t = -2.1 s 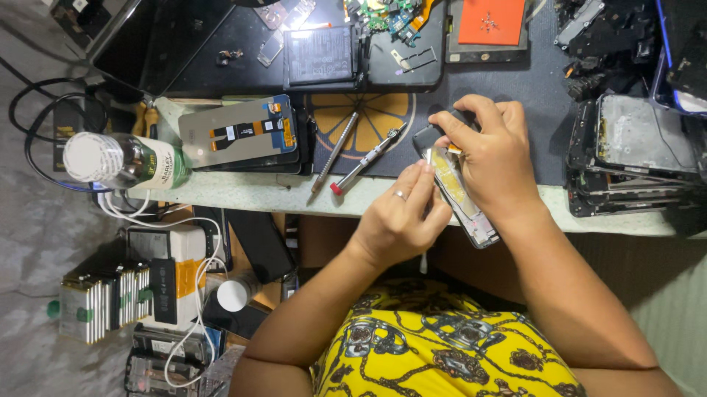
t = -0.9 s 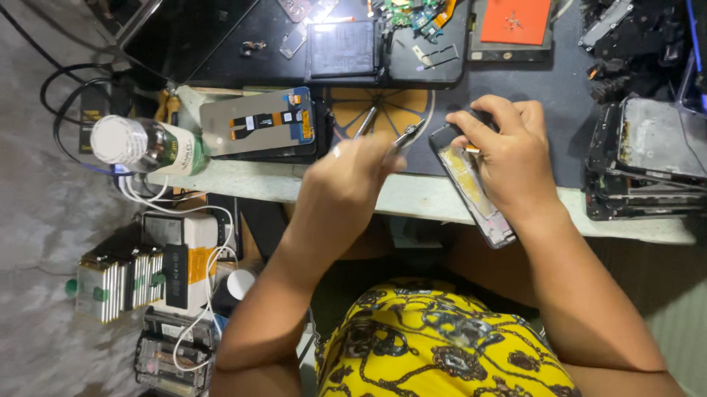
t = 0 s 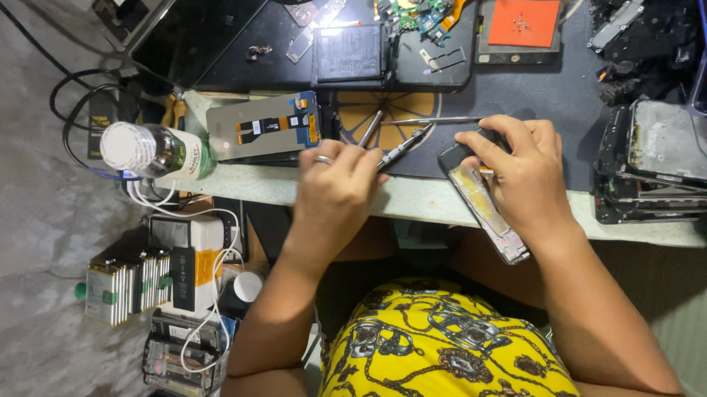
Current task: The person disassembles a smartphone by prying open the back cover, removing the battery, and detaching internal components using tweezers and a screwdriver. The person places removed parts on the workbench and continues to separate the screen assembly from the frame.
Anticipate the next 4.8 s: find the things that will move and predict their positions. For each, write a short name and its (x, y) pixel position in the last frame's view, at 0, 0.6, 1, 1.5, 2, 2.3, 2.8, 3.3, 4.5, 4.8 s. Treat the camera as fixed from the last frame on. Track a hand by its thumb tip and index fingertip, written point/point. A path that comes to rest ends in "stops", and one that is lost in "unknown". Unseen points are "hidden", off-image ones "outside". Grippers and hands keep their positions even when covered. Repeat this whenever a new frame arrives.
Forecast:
red-capped precision screwdriver: (398, 152) (376, 178) (407, 172) (443, 165) hidden hidden hidden hidden hidden hidden
left hand: (383, 175)/(379, 158) (352, 199)/(362, 185) (395, 183)/(401, 162) (433, 169)/(432, 146) (444, 169)/(466, 144) (457, 174)/(500, 144) (452, 167)/(487, 137) (469, 164)/(485, 130) (465, 166)/(486, 137) (462, 161)/(479, 128)

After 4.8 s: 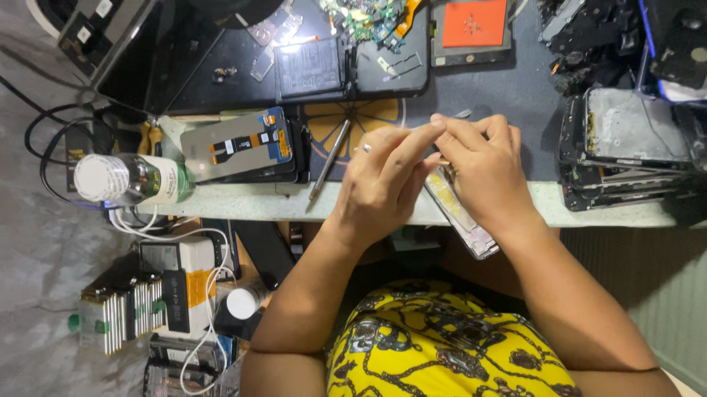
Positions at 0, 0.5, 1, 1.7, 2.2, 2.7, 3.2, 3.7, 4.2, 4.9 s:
left hand: (425, 161)/(431, 129) (417, 151)/(409, 114) (401, 147)/(385, 120) (402, 147)/(393, 115) (409, 147)/(389, 118) (408, 144)/(393, 115) (418, 154)/(436, 120) (422, 148)/(431, 113) (402, 147)/(380, 111) (362, 190)/(367, 173)
right hand: (447, 158)/(432, 133) (431, 161)/(428, 133) (434, 160)/(429, 133) (434, 162)/(429, 133) (432, 160)/(429, 134) (434, 162)/(430, 133) (432, 162)/(435, 143) (433, 167)/(430, 133) (432, 161)/(427, 138) (439, 160)/(434, 137)

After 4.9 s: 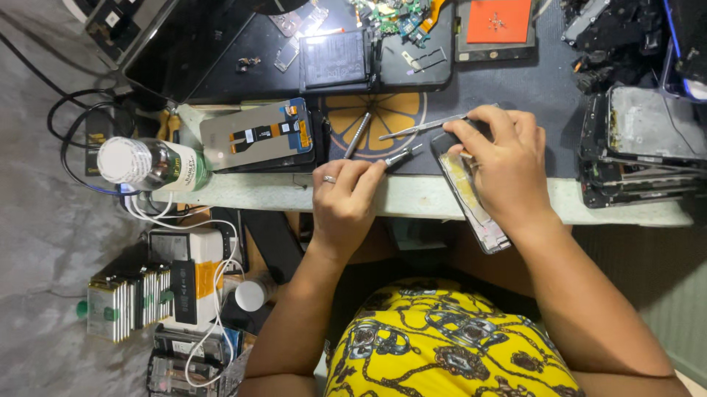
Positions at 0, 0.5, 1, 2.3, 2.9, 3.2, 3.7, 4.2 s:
opened smartphone frame: (472, 193) (475, 193) (483, 182) (487, 167) (489, 166) (490, 167) (537, 197) (537, 197)
black plastic phone speaker cover: (445, 141) (452, 142) (463, 133) (462, 130) (464, 128) (463, 128) hidden hidden
left hand: (374, 178)/(381, 161) (386, 174)/(385, 159) (387, 168)/(387, 153) (412, 133)/(412, 133) (405, 132)/(412, 129) (415, 124)/(412, 122) (412, 124)/(410, 122) (399, 127)/(396, 122)
right hand: (452, 152)/(449, 128) (463, 154)/(463, 120) (470, 191)/(479, 163) (454, 193)/(481, 156) (463, 201)/(488, 167) (464, 201)/(487, 167) (420, 185)/(433, 122) (414, 177)/(422, 119)

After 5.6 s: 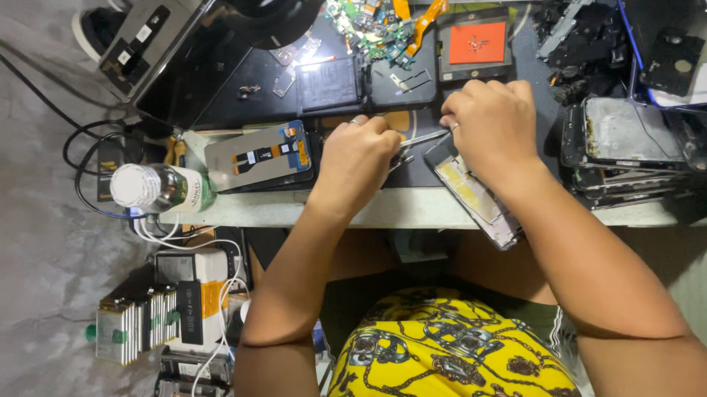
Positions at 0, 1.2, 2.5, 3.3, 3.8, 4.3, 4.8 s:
opened smartphone frame: (475, 193) (476, 197) (480, 192) (483, 198) (470, 204) (458, 204) (457, 205)
flat metal pry tool: (420, 139) (375, 218) (389, 248) (380, 207) (418, 211) (414, 216) (429, 224)
black plastic phone speaker cover: (440, 151) (449, 156) (463, 158) (458, 146) (446, 145) (440, 144) (440, 145)
left hand: (388, 148)/(388, 152) (420, 203)/(413, 193) (400, 200)/(417, 184) (379, 182)/(388, 160) (450, 178)/(451, 168) (445, 178)/(444, 169) (449, 186)/(451, 169)
right hand: (440, 114)/(445, 114) (461, 198)/(496, 154) (483, 189)/(488, 152) (475, 167)/(474, 123) (463, 181)/(466, 123) (457, 204)/(462, 120) (460, 203)/(458, 126)

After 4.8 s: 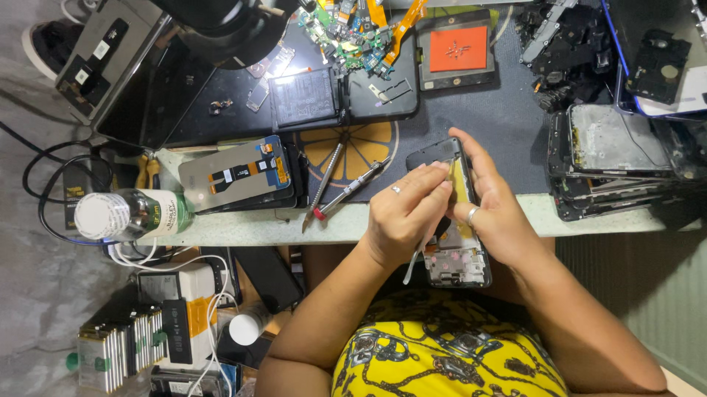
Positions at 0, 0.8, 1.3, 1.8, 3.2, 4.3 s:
opened smartphone frame: (453, 215) (445, 207) (466, 200) (460, 182) (464, 189) (464, 189)
flat metal pry tool: (424, 237) (381, 231) (392, 194) (402, 161) (375, 174) (371, 186)
black plastic phone speaker cover: (434, 152) (437, 145) (428, 140) (418, 133) (446, 165) (433, 183)
left hand: (444, 197)/(446, 181) (420, 184)/(406, 186) (413, 164)/(403, 145) (402, 153)/(397, 148) (409, 178)/(415, 182) (402, 182)/(406, 191)
right hand: (456, 213)/(453, 134) (448, 212)/(462, 138) (472, 183)/(463, 127) (470, 172)/(476, 133) (463, 157)/(461, 134) (451, 176)/(451, 167)

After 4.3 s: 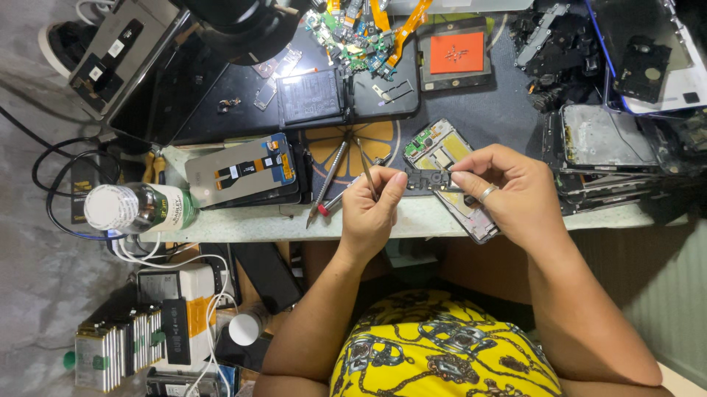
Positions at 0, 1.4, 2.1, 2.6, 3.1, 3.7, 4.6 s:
opened smartphone frame: (458, 185) (458, 185) (454, 176) (453, 178) (446, 174) (444, 179) (438, 168)
flat metal pry tool: (370, 182) (372, 182) (358, 197) (357, 199) (360, 205) (360, 197) (363, 209)
black plastic phone speaker cover: (431, 179) (577, 44) stops
left hand: (401, 178)/(404, 187) (397, 180)/(408, 194) (359, 193)/(402, 200) (378, 190)/(402, 193) (391, 180)/(387, 165) (391, 174)/(385, 164) (393, 178)/(384, 175)
right hand: (448, 170)/(448, 162) (487, 143)/(508, 128) (468, 192)/(468, 166) (471, 190)/(468, 170) (436, 175)/(439, 149) (414, 164)/(412, 152) (422, 180)/(418, 162)

